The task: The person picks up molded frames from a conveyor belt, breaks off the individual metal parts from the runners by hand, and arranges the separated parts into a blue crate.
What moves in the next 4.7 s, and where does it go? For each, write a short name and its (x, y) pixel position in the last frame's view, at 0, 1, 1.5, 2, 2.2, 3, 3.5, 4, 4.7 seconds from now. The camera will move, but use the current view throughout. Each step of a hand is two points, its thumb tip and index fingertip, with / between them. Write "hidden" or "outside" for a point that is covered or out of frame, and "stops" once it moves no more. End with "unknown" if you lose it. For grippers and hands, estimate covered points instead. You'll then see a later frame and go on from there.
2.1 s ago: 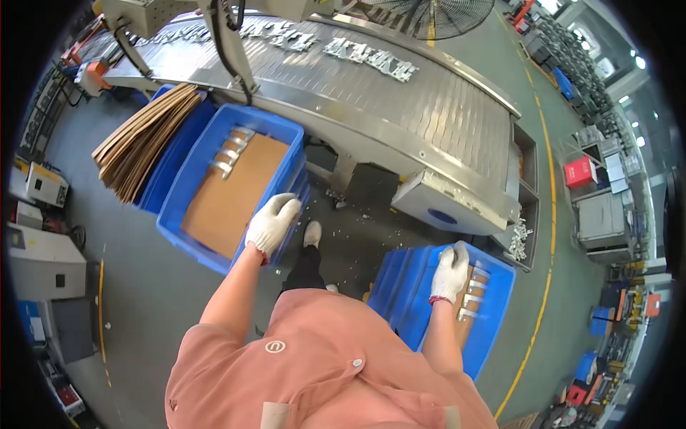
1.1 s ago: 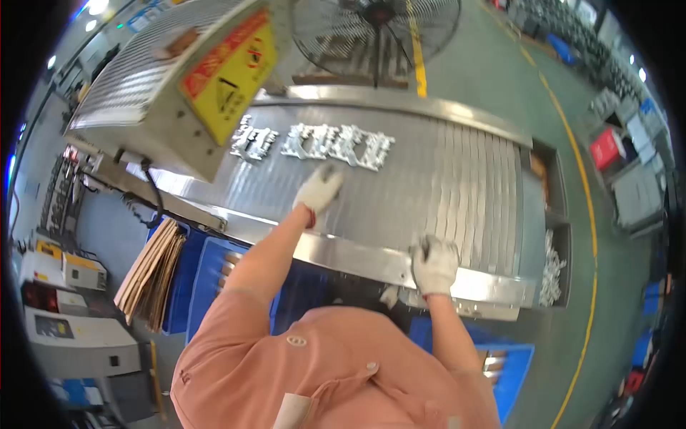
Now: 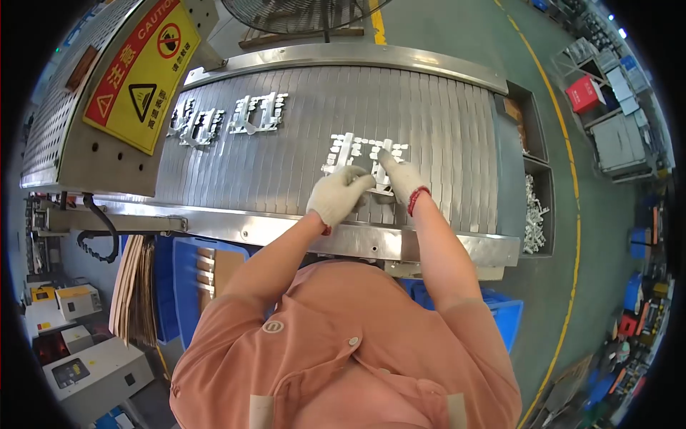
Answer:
cast metal frame with runner: (364, 161) (374, 162) (376, 170) (376, 170) (377, 179) (373, 192) (376, 192) (379, 190) (374, 211)
left hand: (373, 179)/(366, 178) (374, 191)/(368, 172) (364, 149)/(351, 152) (353, 125)/(348, 134) (377, 145)/(379, 156) (368, 150)/(361, 166) (370, 145)/(363, 160) (356, 136)/(357, 162) (371, 162)/(361, 179)
right hand: (384, 153)/(386, 176) (393, 157)/(385, 164) (386, 163)/(379, 166) (401, 164)/(391, 165) (398, 168)/(389, 166) (393, 168)/(385, 170) (393, 167)/(407, 173) (421, 161)/(420, 156) (389, 171)/(386, 179)

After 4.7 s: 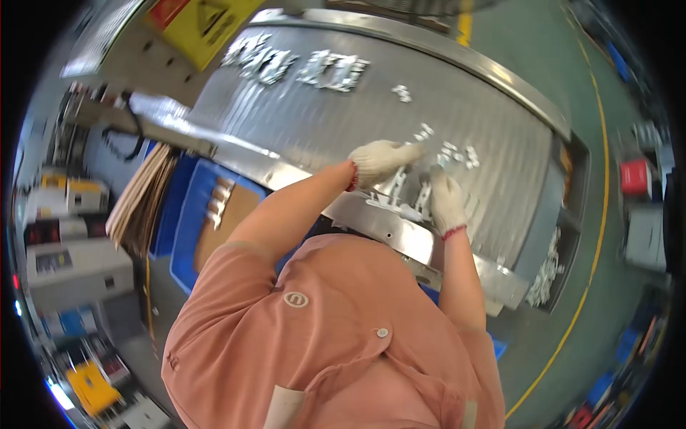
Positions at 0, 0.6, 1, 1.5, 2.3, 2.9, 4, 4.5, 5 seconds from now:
cast metal frame with runner: (405, 202) (441, 162) (419, 188) (382, 198) (317, 180) (416, 222) (446, 166) (497, 176) (497, 176)
L-shaped metal part: (399, 183) (204, 188) (203, 230) (203, 226) (211, 228) stops
L-shaped metal part: hidden hidden hidden hidden hidden (434, 206) (437, 379) (423, 382) (436, 376)
left hand: (422, 152)/(405, 165) (209, 172)/(220, 183) (197, 218)/(203, 228) (214, 235)/(204, 228) (256, 164)/(259, 144) (417, 207)/(396, 202) (443, 157)/(435, 159) (448, 198)/(442, 163) (435, 211)/(432, 182)
right hand: (435, 167)/(428, 175) (449, 123)/(446, 131) (408, 150)/(396, 167) (367, 152)/(364, 170) (328, 138)/(346, 146) (451, 186)/(443, 196) (453, 386)/(445, 377) (429, 380)/(420, 380) (421, 377)/(429, 381)

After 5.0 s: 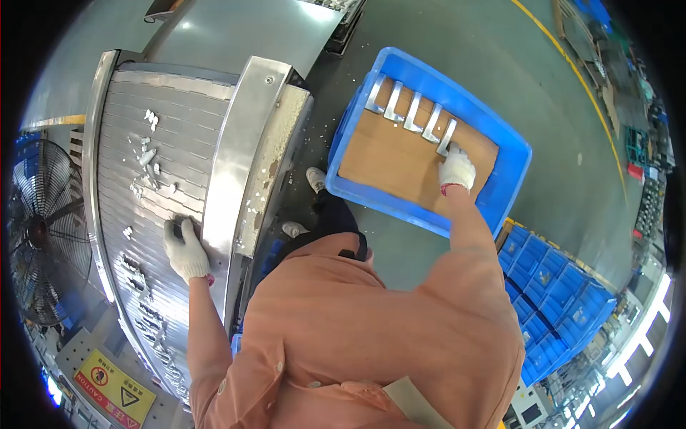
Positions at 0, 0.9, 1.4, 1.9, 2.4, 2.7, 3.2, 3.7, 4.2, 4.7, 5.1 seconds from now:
cast metal frame with runner: (134, 275) (134, 275) (137, 264) (151, 255) (164, 245) (164, 236) (169, 222) (170, 225) (177, 234) (192, 234) (187, 232)
left hand: (187, 221)/(170, 221) (179, 229)/(175, 225) (140, 300)/(138, 309) (146, 294)/(151, 284) (169, 285)/(167, 279) (161, 284)/(157, 276) (134, 296)/(134, 293) (125, 285)/(142, 269) (121, 285)/(139, 269) (134, 284)/(154, 274) (131, 290)/(152, 275)
right hand: (445, 160)/(454, 147) (455, 144)/(458, 142) (421, 112)/(442, 107) (165, 210)/(165, 190) (141, 272)/(152, 247) (134, 236)/(152, 217) (139, 250)/(158, 239) (135, 264)/(152, 251) (141, 267)/(156, 256) (136, 260)/(146, 254) (134, 262)/(142, 234)

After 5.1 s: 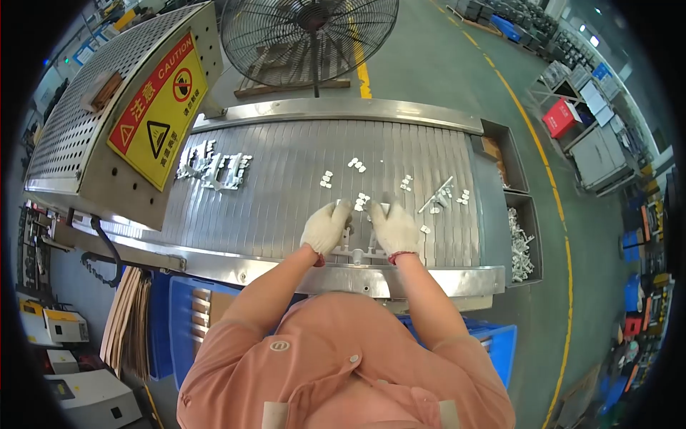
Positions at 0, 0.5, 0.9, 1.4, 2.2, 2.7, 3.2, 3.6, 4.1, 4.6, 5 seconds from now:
cast metal frame with runner: (359, 238) (365, 249) (360, 272) (412, 221) (334, 255) (324, 262) (290, 274) (342, 275) (377, 269) (317, 241) (326, 201)
L-shaped metal part: hidden hidden (343, 261) (188, 325) (201, 354) stops
L-shaped metal part: hidden hidden hidden hidden hidden hidden hidden (352, 260) (397, 255) (501, 267) (466, 352)
left hand: (347, 202)/(345, 218) (344, 200)/(359, 230) (344, 228)/(343, 242) (185, 314)/(193, 322) (209, 358)/(203, 359) (205, 355)/(201, 356) (230, 274)/(229, 262) (326, 261)/(332, 257) (387, 258)/(363, 259) (298, 221)/(292, 232) (320, 196)/(313, 205)
right hand: (372, 206)/(385, 209) (381, 223)/(390, 233) (363, 235)/(361, 242) (398, 208)/(399, 214) (289, 242)/(305, 249) (280, 247)/(293, 256) (266, 244)/(284, 246) (352, 234)/(356, 249) (395, 234)/(397, 249) (509, 262)/(498, 265) (488, 345)/(472, 342)

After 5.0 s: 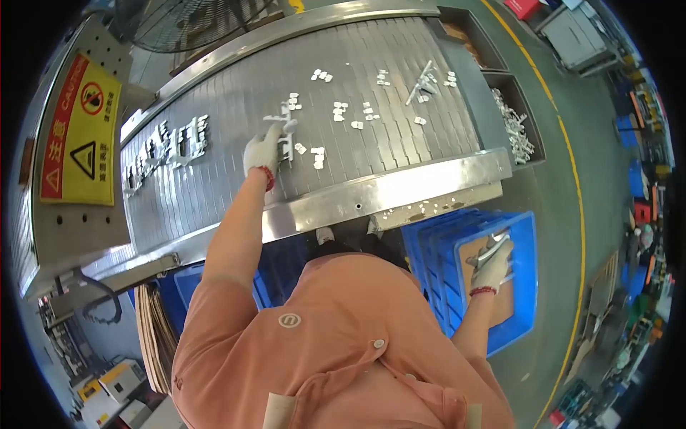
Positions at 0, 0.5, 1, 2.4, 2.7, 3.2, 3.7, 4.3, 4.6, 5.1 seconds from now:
cast metal frame with runner: (286, 129) (424, 93) (526, 145) hidden hidden hidden hidden hidden hidden hidden
cast metal frame with runner: (189, 142) (189, 142) (189, 142) (189, 142) (198, 135) (237, 128) (301, 124) (322, 125) (325, 134) (332, 134)
L-shaped metal part: (490, 250) (504, 274) (499, 309) hidden hidden hidden hidden hidden hidden hidden
left hand: (278, 126)/(276, 138) (421, 95)/(404, 95) (481, 159)/(467, 129) (390, 114)/(369, 96) (203, 138)/(179, 154) (238, 139)/(235, 139) (322, 151)/(308, 141) (342, 148)/(325, 136) (283, 109)/(275, 115) (291, 99)/(281, 107)
right hand: (511, 239)/(493, 238) (521, 268)/(506, 265) (506, 304)/(498, 309) (528, 253)/(528, 257) (520, 219)/(521, 219) (400, 138)/(402, 129) (311, 107)/(336, 113) (342, 103)/(350, 118) (346, 116)/(358, 134) (351, 117)/(363, 136)

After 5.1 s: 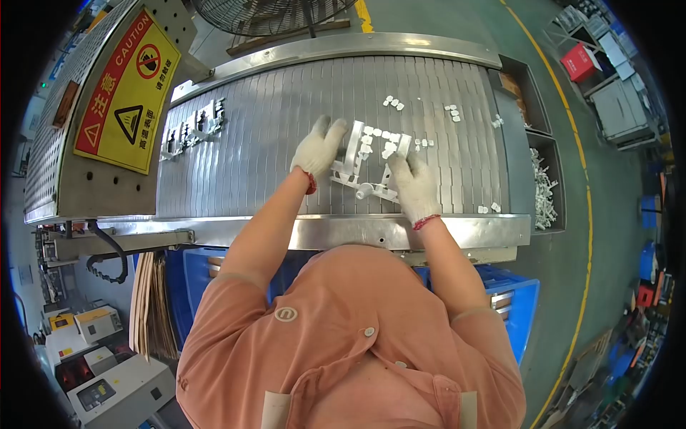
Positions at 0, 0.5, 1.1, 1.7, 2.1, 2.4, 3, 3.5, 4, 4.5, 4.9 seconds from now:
cast metal frame with runner: (370, 163) (385, 174) (385, 190) (391, 198) (357, 229) (291, 264) (308, 238) (266, 263) (249, 264) (213, 278) (344, 255)
L-shaped metal part: hidden hidden hidden hidden (336, 217) (238, 268) (217, 339) (215, 334) (213, 333) (175, 354) hidden
left hand: (340, 122)/(328, 125) (382, 139)/(368, 152) (366, 142)/(361, 160) (365, 143)/(373, 176) (372, 184)/(353, 192) (300, 217)/(301, 221) (215, 328)/(222, 335) (231, 332)/(224, 333) (228, 333)/(224, 333) (200, 268)/(202, 251) (346, 229)/(339, 227)
right hand: (393, 156)/(399, 176) (399, 161)/(400, 176) (397, 155)/(389, 160) (401, 163)/(412, 177) (382, 173)/(386, 183) (333, 181)/(348, 179) (316, 182)/(340, 191) (273, 203)/(296, 213) (259, 205)/(280, 215) (246, 214)/(267, 209) (379, 186)/(382, 206)

